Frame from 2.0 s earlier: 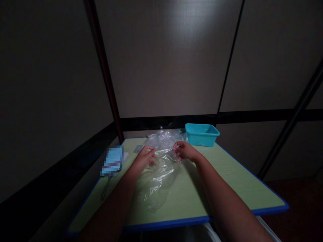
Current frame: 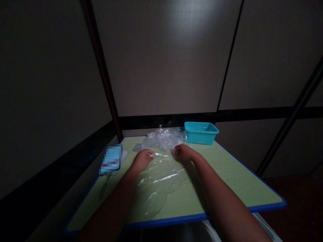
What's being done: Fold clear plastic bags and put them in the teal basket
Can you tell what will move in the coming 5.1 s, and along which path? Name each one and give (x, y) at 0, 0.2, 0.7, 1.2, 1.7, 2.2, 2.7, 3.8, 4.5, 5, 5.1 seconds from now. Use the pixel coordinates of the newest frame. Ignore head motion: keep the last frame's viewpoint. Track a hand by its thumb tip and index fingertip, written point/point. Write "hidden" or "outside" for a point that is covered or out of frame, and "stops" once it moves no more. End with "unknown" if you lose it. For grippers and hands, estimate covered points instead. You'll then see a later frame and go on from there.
left hand: (155, 157)/(155, 155) (155, 157)/(154, 157) (158, 161)/(157, 162) (158, 153)/(158, 161) (160, 165)/(161, 158) (160, 170)/(161, 159) (162, 173)/(162, 160) (154, 162)/(155, 154) (154, 162)/(154, 154) (152, 162)/(154, 153) (155, 160)/(156, 152)
right hand: (179, 157)/(175, 156) (179, 156)/(175, 156) (174, 148)/(175, 155) (175, 154)/(176, 155) (178, 160)/(177, 159) (180, 152)/(183, 152) (179, 156)/(184, 161) (181, 158)/(185, 161) (181, 158)/(184, 157) (183, 158)/(189, 152) (183, 158)/(189, 152)

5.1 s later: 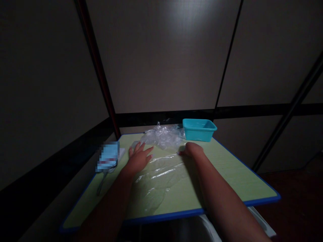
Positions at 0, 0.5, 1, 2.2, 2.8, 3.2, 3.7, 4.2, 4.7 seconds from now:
left hand: (152, 157)/(154, 149) (176, 167)/(178, 156) (160, 165)/(159, 158) (164, 171)/(163, 159) (166, 173)/(163, 159) (165, 173)/(163, 159) (161, 172)/(161, 158) (156, 160)/(158, 152) (156, 166)/(159, 156)

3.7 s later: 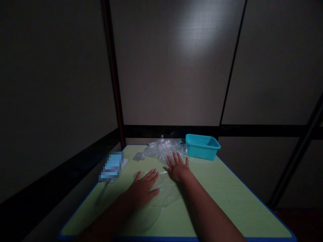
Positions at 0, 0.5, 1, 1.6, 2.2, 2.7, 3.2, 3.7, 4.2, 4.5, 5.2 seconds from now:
clear plastic bag: (160, 191) (159, 187) (156, 189) (156, 186) (154, 186) (154, 187) stops
left hand: (159, 188)/(161, 174) (156, 175)/(159, 167) (155, 181)/(159, 171) (154, 180)/(156, 168) (151, 171)/(153, 160) (151, 175)/(152, 162) (152, 175)/(154, 163) (153, 176)/(153, 164) (154, 177)/(156, 168) (154, 173)/(156, 167) (154, 182)/(154, 178)
right hand: (168, 165)/(169, 154) (166, 165)/(168, 155) (160, 170)/(163, 159) (162, 169)/(165, 158) (160, 183)/(162, 163) (152, 192)/(151, 188) (142, 210)/(141, 204) (142, 203)/(141, 200) (136, 215)/(137, 206) (141, 199)/(140, 201) (152, 185)/(151, 185)

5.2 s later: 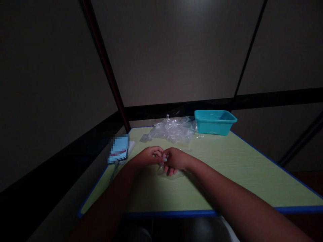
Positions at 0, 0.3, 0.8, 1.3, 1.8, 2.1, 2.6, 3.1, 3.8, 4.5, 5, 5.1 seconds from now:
clear plastic bag: (168, 165) (168, 165) (167, 165) (168, 164) (168, 165) (169, 164) (172, 162) (174, 162) (171, 161) (175, 161) (171, 162) (170, 162)
left hand: (165, 160)/(165, 156) (163, 167)/(164, 159) (161, 163)/(162, 159) (159, 157)/(163, 152) (157, 143)/(159, 142) (150, 135)/(155, 137) (164, 154)/(163, 149) (167, 173)/(170, 151) (170, 167)/(170, 149) (178, 163)/(172, 149) (168, 158)/(162, 146) (164, 155)/(157, 145)
right hand: (164, 163)/(162, 164) (165, 165)/(162, 164) (163, 172)/(171, 176) (161, 172)/(167, 172) (155, 160)/(159, 167) (156, 154)/(160, 159) (175, 133)/(176, 136) (174, 139)/(176, 141) (171, 157)/(172, 145) (179, 164)/(179, 145) (179, 166)/(178, 149) (179, 166)/(178, 149)

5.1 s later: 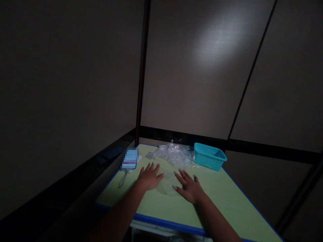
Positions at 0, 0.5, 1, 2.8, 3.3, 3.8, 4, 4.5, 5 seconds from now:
clear plastic bag: (168, 182) (169, 183) (170, 183) (174, 188) (176, 191) (175, 192) (174, 193) (173, 197) (171, 198)
left hand: (164, 175)/(160, 165) (169, 185)/(166, 171) (158, 200)/(163, 194) (160, 196)/(166, 194) (161, 191)/(162, 194) (161, 186)/(160, 192) (162, 184)/(160, 192) (159, 186)/(159, 194) (160, 183)/(160, 187)

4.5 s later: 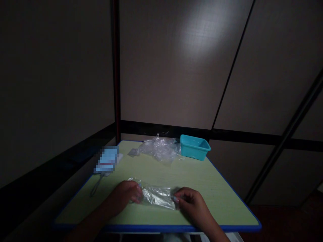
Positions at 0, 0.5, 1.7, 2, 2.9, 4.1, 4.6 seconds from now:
left hand: (140, 187)/(140, 195) (141, 183)/(142, 187) (151, 188)/(152, 188) (152, 187)/(152, 187) (156, 181)/(156, 176) outside/(163, 189) (156, 223)/(159, 187)
right hand: (175, 198)/(175, 200) (175, 197)/(174, 197) (180, 189)/(178, 190) (182, 188)/(180, 192) (183, 191)/(180, 189) (170, 193)/(172, 177) (164, 204)/(164, 185)

